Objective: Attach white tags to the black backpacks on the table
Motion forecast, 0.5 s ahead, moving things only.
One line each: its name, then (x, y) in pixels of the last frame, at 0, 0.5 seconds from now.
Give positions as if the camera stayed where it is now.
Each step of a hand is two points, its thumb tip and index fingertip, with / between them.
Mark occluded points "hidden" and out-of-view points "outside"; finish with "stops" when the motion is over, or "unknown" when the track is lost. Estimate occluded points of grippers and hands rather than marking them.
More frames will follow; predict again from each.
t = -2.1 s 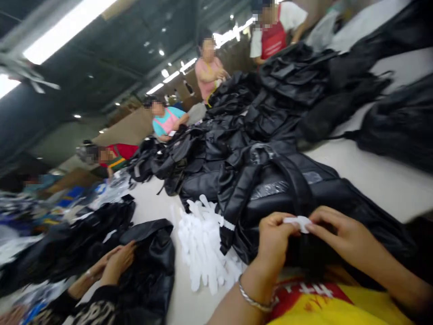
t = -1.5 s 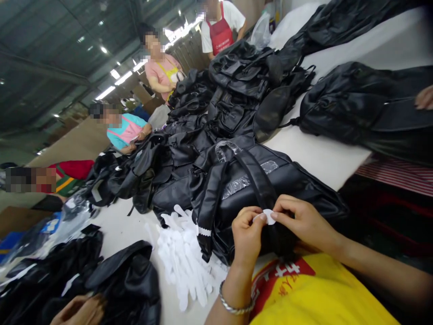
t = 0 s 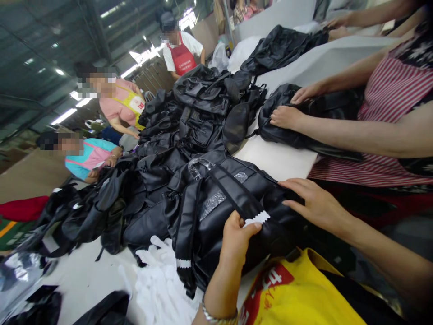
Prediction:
white zigzag-edged tag: (257, 218) (274, 200)
left hand: (264, 225)/(256, 211) (281, 204)/(270, 195)
right hand: (285, 201)/(279, 184) (283, 191)/(271, 193)

